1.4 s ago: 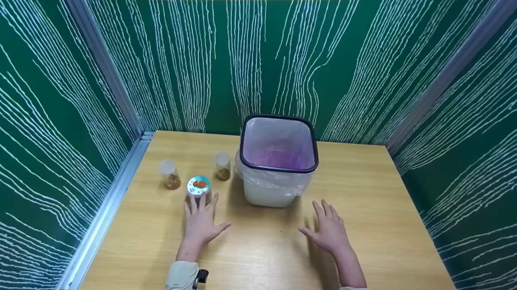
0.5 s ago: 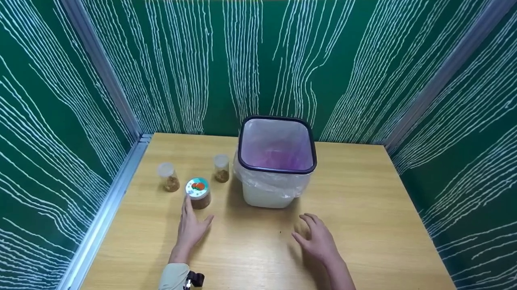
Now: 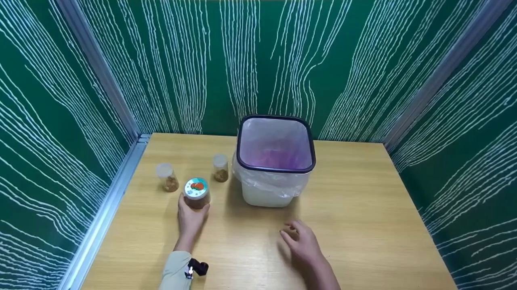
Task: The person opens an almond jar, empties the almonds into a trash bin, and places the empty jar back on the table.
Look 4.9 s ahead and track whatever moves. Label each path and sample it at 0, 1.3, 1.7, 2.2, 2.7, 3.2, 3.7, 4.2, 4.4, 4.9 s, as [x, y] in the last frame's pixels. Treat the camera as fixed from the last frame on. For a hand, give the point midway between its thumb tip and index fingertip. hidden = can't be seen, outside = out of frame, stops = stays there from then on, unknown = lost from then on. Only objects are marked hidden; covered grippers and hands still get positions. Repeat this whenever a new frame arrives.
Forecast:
clear plastic almond jar: [198, 197] [197, 195] [196, 193] [196, 179] [199, 164] [206, 152] [233, 161] [254, 179] [257, 183] [262, 189]
round jar lid with colorful label: [196, 188] [196, 187] [196, 183] [197, 171] [203, 156] [216, 143] [247, 154] [272, 175] [275, 179] [279, 188]
left hand: [205, 197] [208, 195] [206, 191] [207, 177] [210, 164] [219, 151] [244, 160] [263, 179] [266, 183] [271, 188]
right hand: [292, 226] [287, 226] [292, 222] [307, 213] [328, 193] [332, 166] [317, 159] [294, 173] [290, 179] [285, 185]

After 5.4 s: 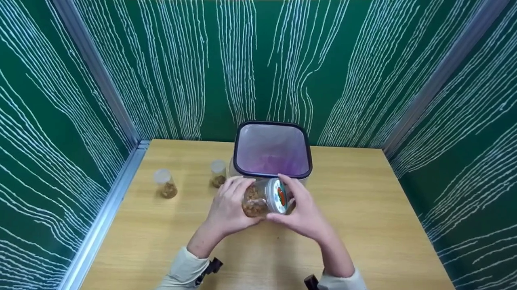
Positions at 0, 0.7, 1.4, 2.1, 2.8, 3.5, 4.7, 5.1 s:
clear plastic almond jar: [261, 198] [261, 201] [260, 207] [259, 204] [259, 207] [259, 209] stops
round jar lid with colorful label: [278, 197] [275, 199] [276, 205] [277, 202] [279, 206] [277, 207] [277, 214] [277, 212]
left hand: [271, 197] [270, 198] [274, 206] [271, 204] [272, 207] [271, 209] stops
right hand: [283, 192] [280, 196] [282, 204] [292, 186] [287, 204] [294, 192] [283, 212] [289, 198]

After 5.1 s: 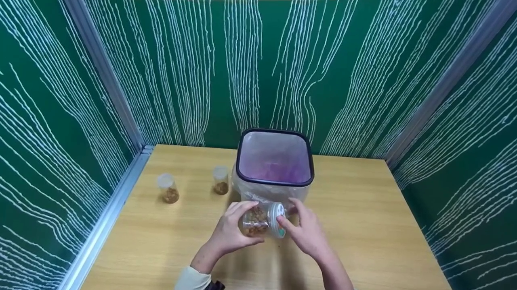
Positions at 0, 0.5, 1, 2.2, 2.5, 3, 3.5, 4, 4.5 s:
right hand: [291, 206] [284, 216] [287, 217] [288, 219] [288, 220] [292, 211] [286, 217] [287, 221] [290, 213]

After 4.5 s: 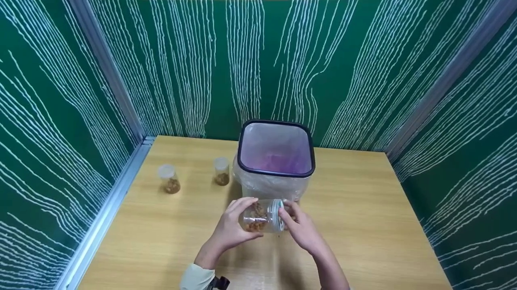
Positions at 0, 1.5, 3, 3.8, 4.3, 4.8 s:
round jar lid with colorful label: [279, 215] [294, 214] [338, 208] [344, 193] [347, 183] [346, 188]
right hand: [290, 204] [304, 211] [350, 208] [356, 188] [359, 180] [358, 184]

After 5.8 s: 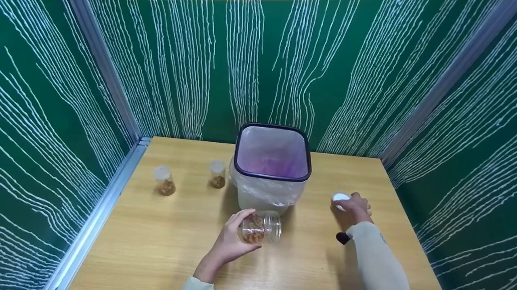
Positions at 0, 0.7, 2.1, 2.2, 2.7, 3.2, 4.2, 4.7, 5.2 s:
clear plastic almond jar: [260, 227] [258, 227] [252, 231] [252, 231] [252, 233] [255, 235] [255, 239] [251, 236] [250, 223]
left hand: [269, 227] [267, 227] [260, 230] [260, 231] [260, 232] [263, 235] [263, 237] [260, 235] [258, 223]
right hand: [353, 198] [353, 202] [351, 172] [351, 172] [347, 165] [337, 162] [317, 152] [314, 156] [315, 157]

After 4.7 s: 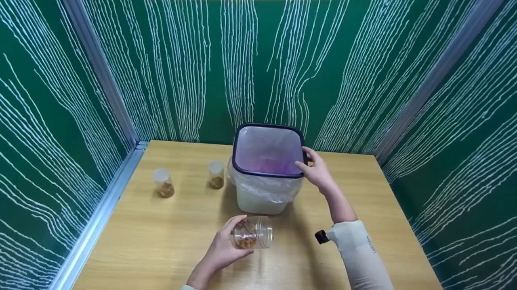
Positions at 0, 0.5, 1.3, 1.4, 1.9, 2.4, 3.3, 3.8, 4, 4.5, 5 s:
clear plastic almond jar: [252, 233] [250, 219] [249, 186] [251, 182] [248, 157] [246, 136] [245, 127] [246, 126] [246, 128] [247, 132] [249, 133]
left hand: [261, 231] [258, 219] [258, 181] [259, 179] [255, 154] [254, 135] [254, 126] [255, 126] [255, 126] [256, 130] [257, 132]

